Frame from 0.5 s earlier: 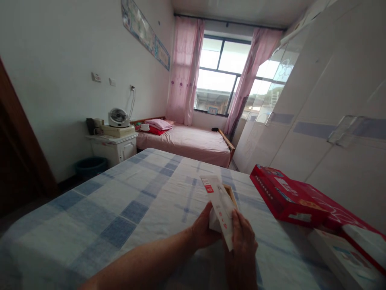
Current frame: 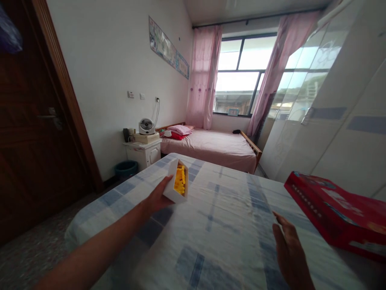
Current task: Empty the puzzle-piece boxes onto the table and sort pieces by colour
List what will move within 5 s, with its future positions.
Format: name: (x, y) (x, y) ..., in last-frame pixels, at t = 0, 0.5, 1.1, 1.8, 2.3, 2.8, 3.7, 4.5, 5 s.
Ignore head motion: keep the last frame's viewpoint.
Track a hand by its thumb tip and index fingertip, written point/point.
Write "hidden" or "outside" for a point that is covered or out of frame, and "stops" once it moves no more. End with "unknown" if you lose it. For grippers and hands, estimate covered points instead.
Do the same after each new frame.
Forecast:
small white box tray: (177, 182) (172, 173) (166, 163) (211, 219) (182, 164) (186, 162) (184, 166) stops
white card lid with red logo: (275, 214) (264, 202) (265, 205) (222, 205) (183, 156) (187, 157) stops
yellow puzzle pieces: (180, 180) (177, 185) (173, 191) stops
white phone box tray: outside outside outside outside outside outside outside (281, 241) (221, 208)
printed card lid with pictures: outside outside outside outside outside outside outside (301, 236) (233, 198)
right hand: (275, 225)/(273, 212) (276, 226)/(272, 217) (275, 226)/(270, 215) (247, 247)/(230, 211) unknown

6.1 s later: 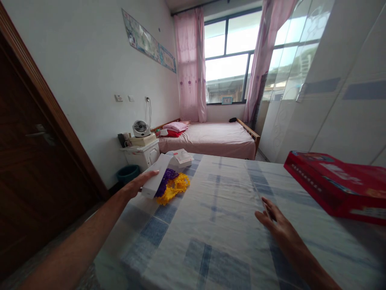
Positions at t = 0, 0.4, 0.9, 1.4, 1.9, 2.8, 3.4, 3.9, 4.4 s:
white phone box tray: (157, 175) (172, 173) (163, 168) (160, 168) (191, 184) (210, 190) (201, 162) stops
printed card lid with pictures: (258, 193) (261, 197) (257, 195) (256, 197) (237, 188) (218, 178) (199, 154) stops
left hand: (160, 171)/(159, 176) (174, 177)/(167, 167) (165, 169)/(157, 159) (161, 171)/(157, 161) (180, 179)/(189, 178) (200, 181)/(211, 183) (205, 187)/(213, 190) (192, 173)/(196, 173) (181, 171)/(182, 172)
right hand: (258, 209)/(261, 197) (258, 211)/(262, 199) (256, 212)/(261, 200) (256, 213)/(260, 200) (236, 206)/(241, 190) (230, 187)/(226, 187) (207, 157)/(207, 159) (243, 199)/(243, 192) (262, 220)/(257, 208)

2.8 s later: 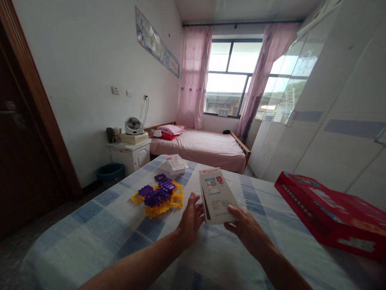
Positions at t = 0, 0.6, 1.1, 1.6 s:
white phone box tray: (206, 206) (195, 171) stops
printed card lid with pictures: (217, 194) (194, 163) stops
left hand: (195, 195)/(205, 197) (199, 202)/(206, 205) (188, 185)/(191, 185) (174, 179)/(174, 180)
right hand: (227, 205)/(221, 204) (202, 167)/(201, 169) (237, 219)/(237, 209) (255, 244)/(250, 229)

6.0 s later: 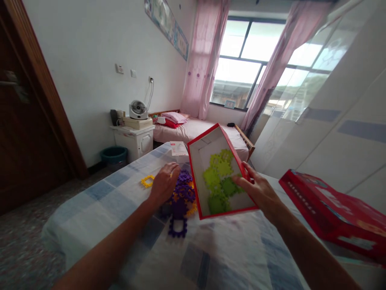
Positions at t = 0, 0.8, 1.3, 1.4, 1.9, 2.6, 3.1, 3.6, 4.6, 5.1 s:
red shoebox base: (221, 173) (188, 156) (186, 151) (188, 150) (219, 163) (192, 152) (220, 149) (245, 170) (232, 168) (233, 172)
white and teal shoebox lid: hidden hidden hidden hidden hidden (357, 271) (357, 271) (357, 271) (357, 271) outside
green puzzle pieces: (220, 181) (190, 195) (191, 205) (191, 205) (191, 205) (191, 205) (195, 217) (194, 217) (200, 212) (200, 212)
left hand: (179, 168)/(182, 166) (168, 173)/(171, 179) (169, 172)/(166, 166) (171, 171)/(169, 164) outside (216, 209)/(219, 198) (201, 202)/(207, 197) (202, 211)/(204, 194) (191, 191)/(197, 185) (193, 195)/(199, 190)
right hand: (233, 173)/(239, 160) (195, 172)/(204, 145) (199, 173)/(205, 145) (201, 175)/(208, 146) (230, 175)/(243, 153) (211, 188)/(222, 155) (232, 180)/(249, 152) (258, 170)/(255, 171) (245, 173)/(248, 167) outside

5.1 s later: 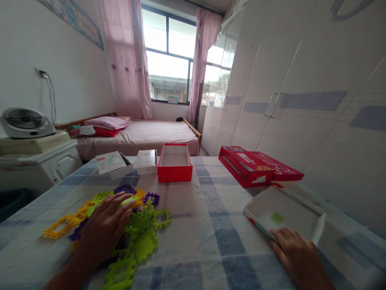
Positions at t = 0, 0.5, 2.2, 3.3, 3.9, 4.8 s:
white and teal shoebox lid: (285, 216) (240, 164) (172, 152) stops
red printed box with hinged lid: (244, 165) (244, 165) (245, 167) (242, 197) (260, 206) (248, 212)
left hand: (130, 214)/(138, 203) (130, 211)/(138, 203) (241, 171)/(240, 166) (225, 208)/(235, 200) (230, 211)/(236, 207) (276, 214)/(262, 176)
right hand: (276, 241)/(270, 234) (235, 198)/(231, 193) (258, 167)/(255, 166) (220, 184)/(217, 174) (240, 175)/(233, 163) (275, 184)/(253, 184)

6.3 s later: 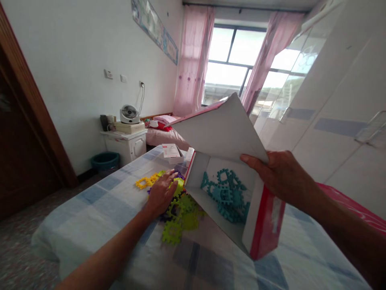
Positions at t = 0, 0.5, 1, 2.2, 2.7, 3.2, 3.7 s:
red printed box with hinged lid: (232, 189) (224, 184) (223, 187) (242, 199) (251, 215) (252, 211) (262, 212)
teal puzzle pieces: (226, 194) (208, 189) (198, 188) (187, 223) stops
left hand: (177, 181)/(179, 173) (182, 190)/(182, 176) (180, 189)/(181, 176) (178, 186)/(180, 175) (180, 190)/(185, 177) (196, 192)/(206, 186) (212, 194)/(217, 192)
right hand: (245, 154)/(246, 167) (214, 147)/(218, 151) (208, 149)/(210, 148) (233, 155)/(228, 153) (242, 166)/(232, 160) (256, 172)/(237, 164) (278, 169)/(262, 158)

